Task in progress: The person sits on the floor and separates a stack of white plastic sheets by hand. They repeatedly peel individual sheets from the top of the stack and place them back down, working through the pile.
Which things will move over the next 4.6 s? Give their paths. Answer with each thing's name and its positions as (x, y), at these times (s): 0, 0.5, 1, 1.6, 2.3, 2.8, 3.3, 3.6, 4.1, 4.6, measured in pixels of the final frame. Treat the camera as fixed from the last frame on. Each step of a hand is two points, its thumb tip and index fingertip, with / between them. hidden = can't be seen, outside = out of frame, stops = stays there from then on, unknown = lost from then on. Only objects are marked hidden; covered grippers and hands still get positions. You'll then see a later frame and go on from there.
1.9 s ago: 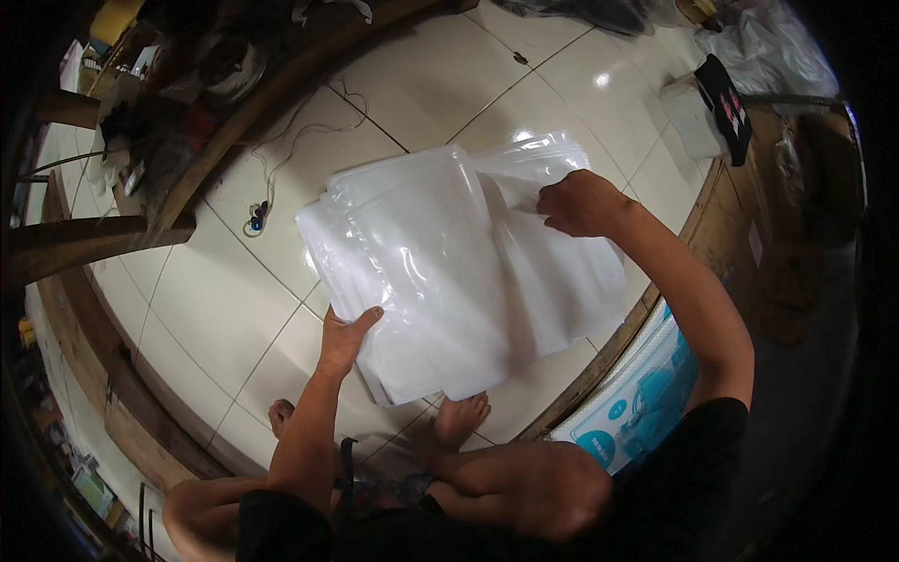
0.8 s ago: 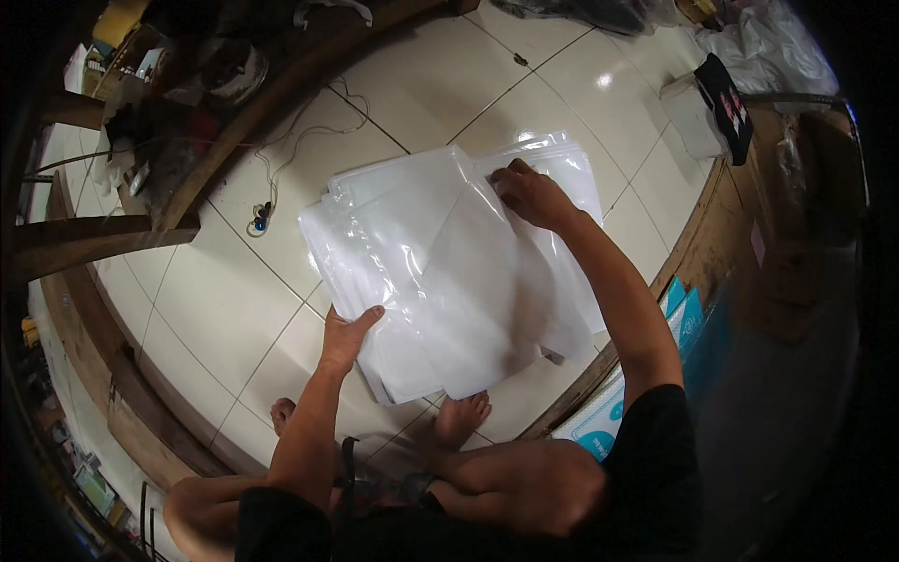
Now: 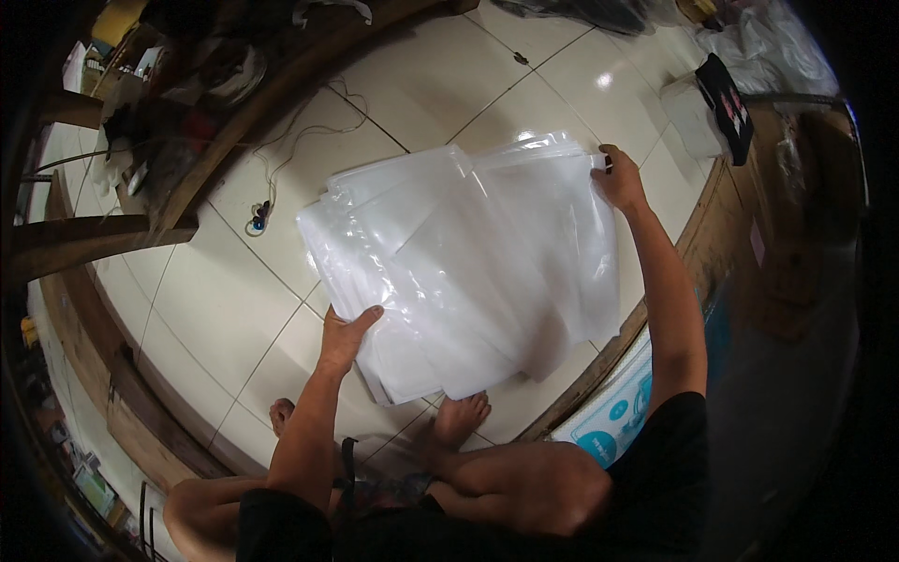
right hand: (593, 168)/(599, 155) (594, 168)/(607, 157) (548, 258)/(556, 231) (440, 337)/(428, 289) (409, 342)/(399, 293) (454, 350)/(431, 306) (503, 301)/(498, 263) (403, 319)/(370, 280) (408, 339)/(372, 299) (660, 263)/(674, 236)

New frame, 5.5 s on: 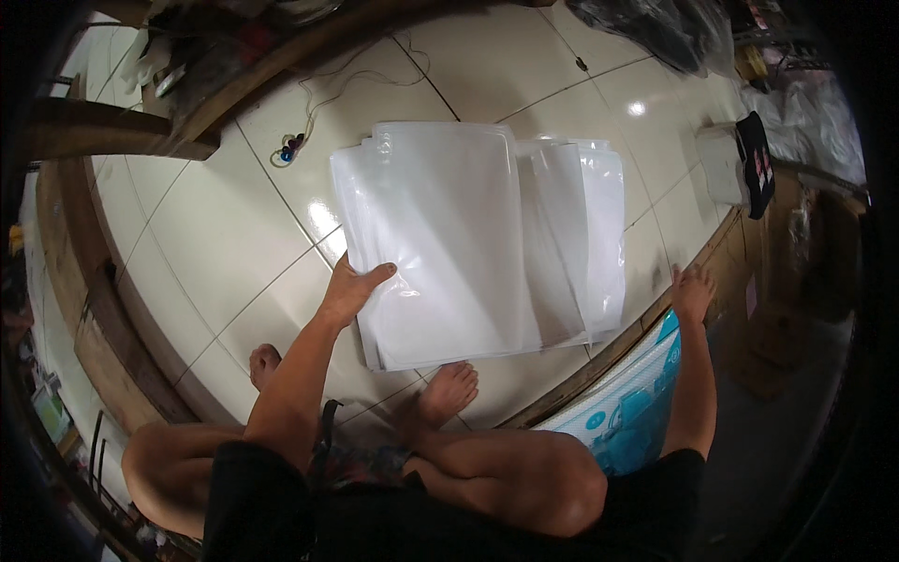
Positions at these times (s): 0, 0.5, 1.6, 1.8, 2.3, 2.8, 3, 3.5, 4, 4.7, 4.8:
right hand: (668, 271)/(679, 264) (405, 297)/(382, 250) (571, 207)/(592, 181) (403, 277)/(386, 228) (494, 296)/(481, 246) (658, 282)/(674, 270) (588, 246)/(611, 214) (624, 213)/(633, 204) (585, 205)/(618, 184) (488, 293)/(471, 243) (533, 293)/(525, 244)

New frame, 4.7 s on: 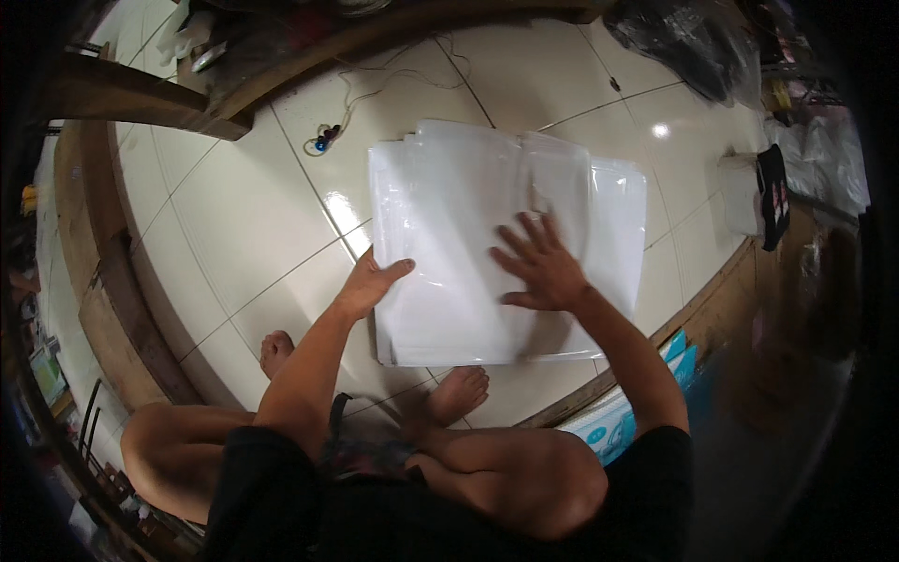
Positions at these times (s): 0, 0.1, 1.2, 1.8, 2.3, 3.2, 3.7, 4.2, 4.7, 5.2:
left hand: (413, 262)/(406, 249) (412, 261)/(406, 248) (411, 261)/(406, 247) (413, 258)/(404, 248) (407, 259)/(403, 245) (409, 260)/(405, 245) (413, 260)/(406, 245) (394, 256)/(395, 246) (405, 254)/(400, 241) (402, 253)/(398, 240)
right hand: (507, 300)/(495, 249) (550, 303)/(546, 255) (434, 308)/(415, 251) (675, 292)/(692, 276) (410, 300)/(391, 247) (420, 294)/(404, 241) (659, 316)/(670, 293) (393, 304)/(376, 249) (607, 314)/(613, 274) (502, 266)/(503, 216)

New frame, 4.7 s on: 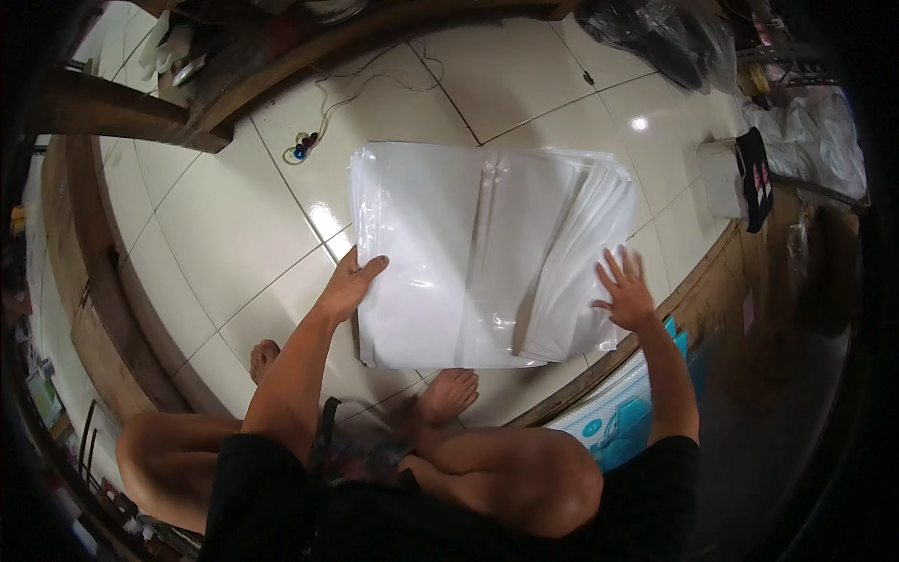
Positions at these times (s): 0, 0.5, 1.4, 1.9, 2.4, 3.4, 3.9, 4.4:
right hand: (593, 307)/(597, 267) (483, 265)/(481, 215) (558, 275)/(576, 237) (612, 311)/(623, 282) (510, 307)/(525, 259) (618, 302)/(634, 290) (421, 290)/(427, 241) (456, 316)/(444, 270)

